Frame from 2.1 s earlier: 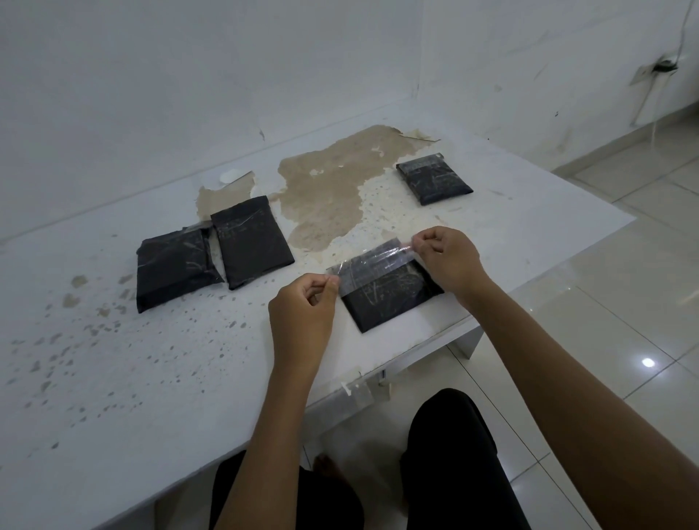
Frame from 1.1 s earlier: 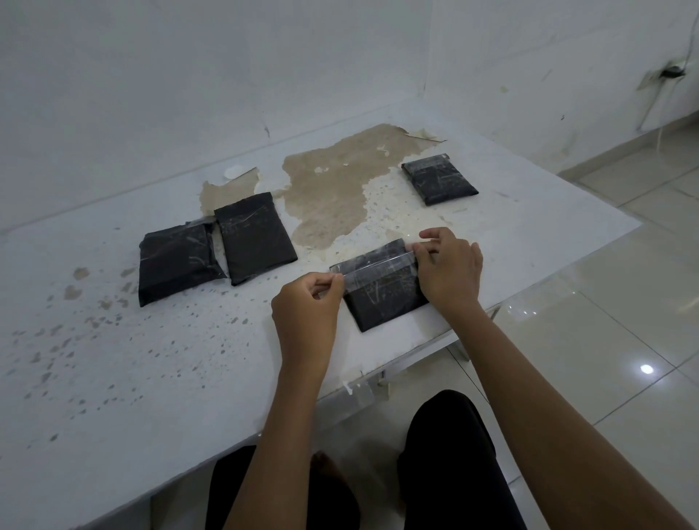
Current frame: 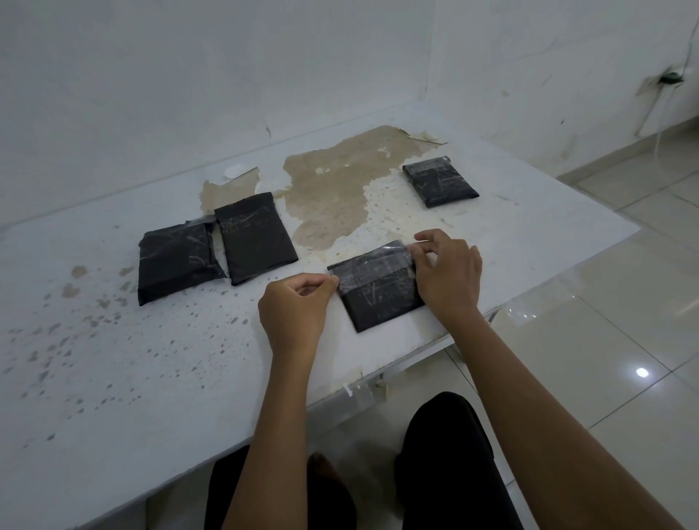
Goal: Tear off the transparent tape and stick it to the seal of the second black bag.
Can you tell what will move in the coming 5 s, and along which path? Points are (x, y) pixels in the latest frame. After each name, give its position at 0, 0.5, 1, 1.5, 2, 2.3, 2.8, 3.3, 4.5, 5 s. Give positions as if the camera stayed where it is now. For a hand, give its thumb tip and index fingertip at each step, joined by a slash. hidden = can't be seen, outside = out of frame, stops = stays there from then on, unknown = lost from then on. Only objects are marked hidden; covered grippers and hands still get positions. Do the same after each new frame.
strip of transparent tape: (374, 271) (372, 271) (369, 256) (366, 238) (372, 231) (371, 229) (371, 233) (356, 234) (363, 206) (358, 214)
small square black plastic bag: (381, 286) (377, 287) (374, 276) (368, 261) (375, 257) (375, 256) (374, 260) (337, 255) (334, 246) (331, 254)
left hand: (332, 275)/(326, 274) (326, 277)/(327, 278) (325, 265)/(330, 262) (315, 232)/(324, 231) (308, 218)/(317, 218) (311, 219)/(319, 219) (308, 222)/(318, 222) (325, 199)/(327, 197) (307, 125)/(321, 146) (346, 169)/(343, 181)
right hand: (418, 243)/(418, 237) (419, 246)/(416, 244) (421, 237)/(416, 250) (424, 232)/(415, 240) (432, 219)/(410, 229) (421, 208)/(405, 231) (423, 212)/(402, 229) (393, 167)/(375, 154) (355, 211)/(355, 193) (352, 222)/(354, 201)

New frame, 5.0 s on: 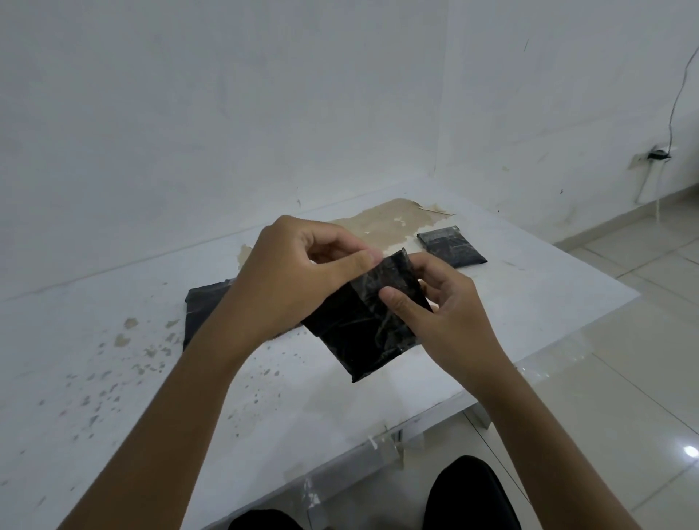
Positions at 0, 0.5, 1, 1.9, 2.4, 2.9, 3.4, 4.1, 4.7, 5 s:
strip of transparent tape: (388, 284) (381, 297) (385, 296) hidden hidden hidden hidden hidden hidden hidden
small square black plastic bag: (369, 316) (365, 318) (370, 314) (364, 307) (361, 307) (374, 263) (365, 245) (363, 246) (359, 275) (369, 304)
left hand: (381, 252)/(378, 260) (377, 259)/(381, 271) (379, 247)/(385, 260) (401, 264)/(412, 268) (363, 237)/(387, 233) (330, 245)/(363, 265) (381, 286)/(328, 218) (369, 281)/(323, 222) (364, 262)/(359, 232) (374, 247)/(378, 237)
right hand: (382, 289)/(384, 273) (379, 293)/(383, 273) (386, 285)/(386, 271) (393, 292)/(398, 272) (392, 292)/(396, 276) (408, 274)/(415, 279) (390, 268)/(401, 294) (391, 271)/(402, 296) (376, 265)/(377, 242) (407, 221)/(380, 234)

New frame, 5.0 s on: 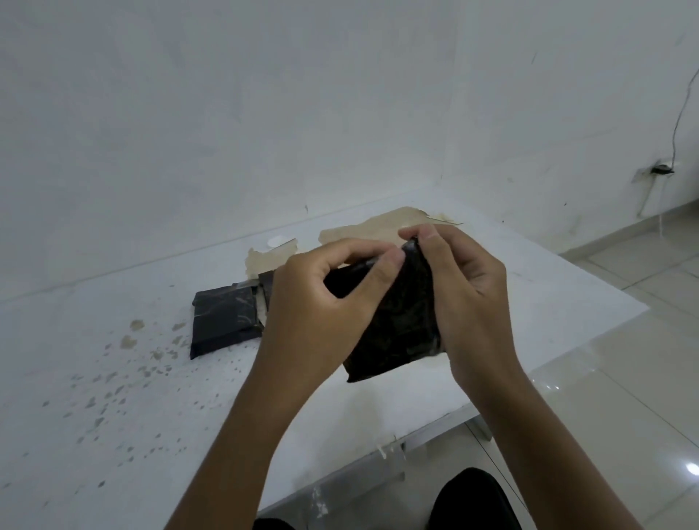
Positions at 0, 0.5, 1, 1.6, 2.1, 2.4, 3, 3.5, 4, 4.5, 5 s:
small square black plastic bag: (388, 311) (386, 329) (376, 330) (353, 284) (357, 269) (379, 262) (384, 275) (391, 312) (393, 317) (387, 325) (386, 326)
left hand: (395, 255)/(398, 245) (377, 260)/(388, 276) (368, 262)/(367, 279) (315, 243)/(323, 245) (310, 239)/(326, 250) (318, 233)/(295, 229) (362, 261)/(359, 216) (379, 242)/(380, 241) (374, 243)/(379, 246) (373, 253)/(375, 242) (384, 256)/(384, 239)
right hand: (427, 230)/(399, 242) (416, 243)/(390, 255) (400, 241)/(377, 260) (440, 202)/(426, 203) (376, 270)/(373, 267) (389, 266)/(392, 266) (372, 310)/(394, 262) (408, 243)/(394, 250) (402, 249)/(395, 236) (398, 246)/(392, 230) (404, 232)/(394, 237)

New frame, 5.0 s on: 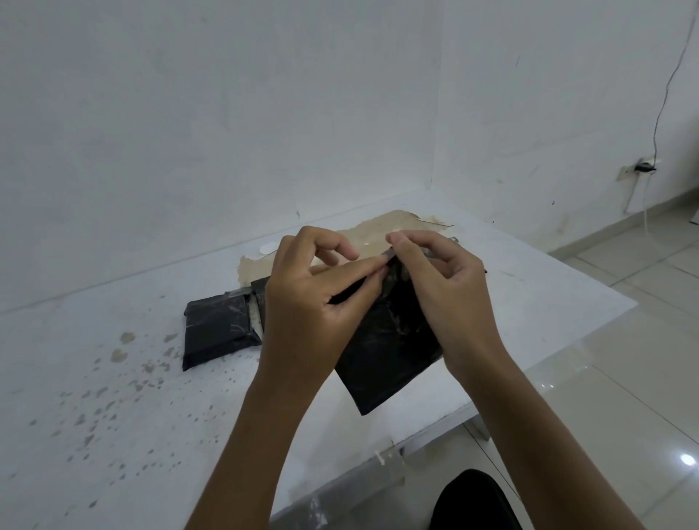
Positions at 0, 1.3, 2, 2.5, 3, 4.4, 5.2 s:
small square black plastic bag: (380, 331) (364, 328) (360, 303) (374, 298) (382, 349) (384, 361) (383, 361)
left hand: (376, 262)/(375, 244) (353, 261)/(359, 262) (361, 254)/(348, 247) (346, 272)/(335, 245) (358, 312)/(351, 302) (381, 367)/(345, 333) (383, 367)/(344, 333)
right hand: (395, 237)/(386, 241) (381, 253)/(374, 251) (401, 249)/(392, 230) (410, 264)/(382, 267) (394, 311)/(398, 318) (406, 348)/(403, 319) (392, 351)/(396, 319)

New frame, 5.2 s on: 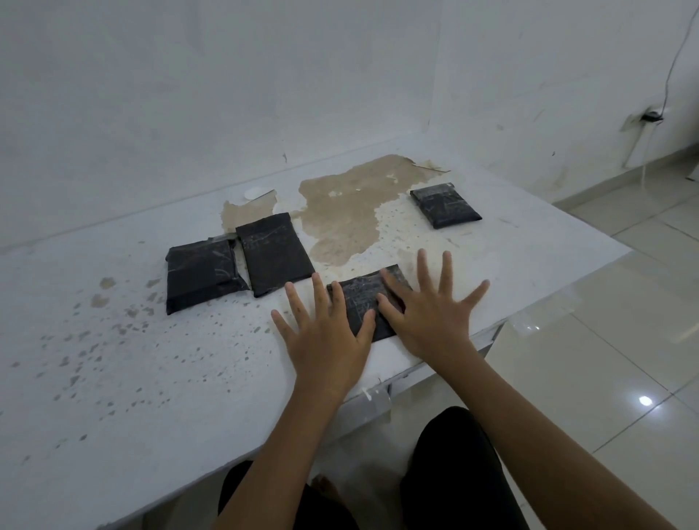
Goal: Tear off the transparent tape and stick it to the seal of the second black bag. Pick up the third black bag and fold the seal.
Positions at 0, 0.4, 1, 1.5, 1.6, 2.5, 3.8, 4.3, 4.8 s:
small square black plastic bag: (372, 304) (374, 303) (369, 304) (373, 231) (368, 216) (357, 212) stops
long black plastic bag: (275, 254) (275, 254) (275, 254) (275, 254) (275, 254) (272, 247) (343, 278) (351, 305) (350, 309)
left hand: (372, 309)/(333, 278) (371, 309)/(331, 279) (315, 309)/(312, 281) (301, 310)/(305, 298) (302, 309)/(306, 298) (294, 258)/(268, 247) (318, 219)/(325, 227) (324, 233)/(330, 236) (314, 236)/(321, 237)
right hand: (381, 294)/(386, 263) (380, 294)/(404, 262) (362, 307)/(402, 276) (353, 250)/(391, 238) (348, 233)/(386, 226) (347, 284)/(357, 258) (362, 214)/(346, 226) (362, 225)/(350, 232) (372, 232)/(358, 229)

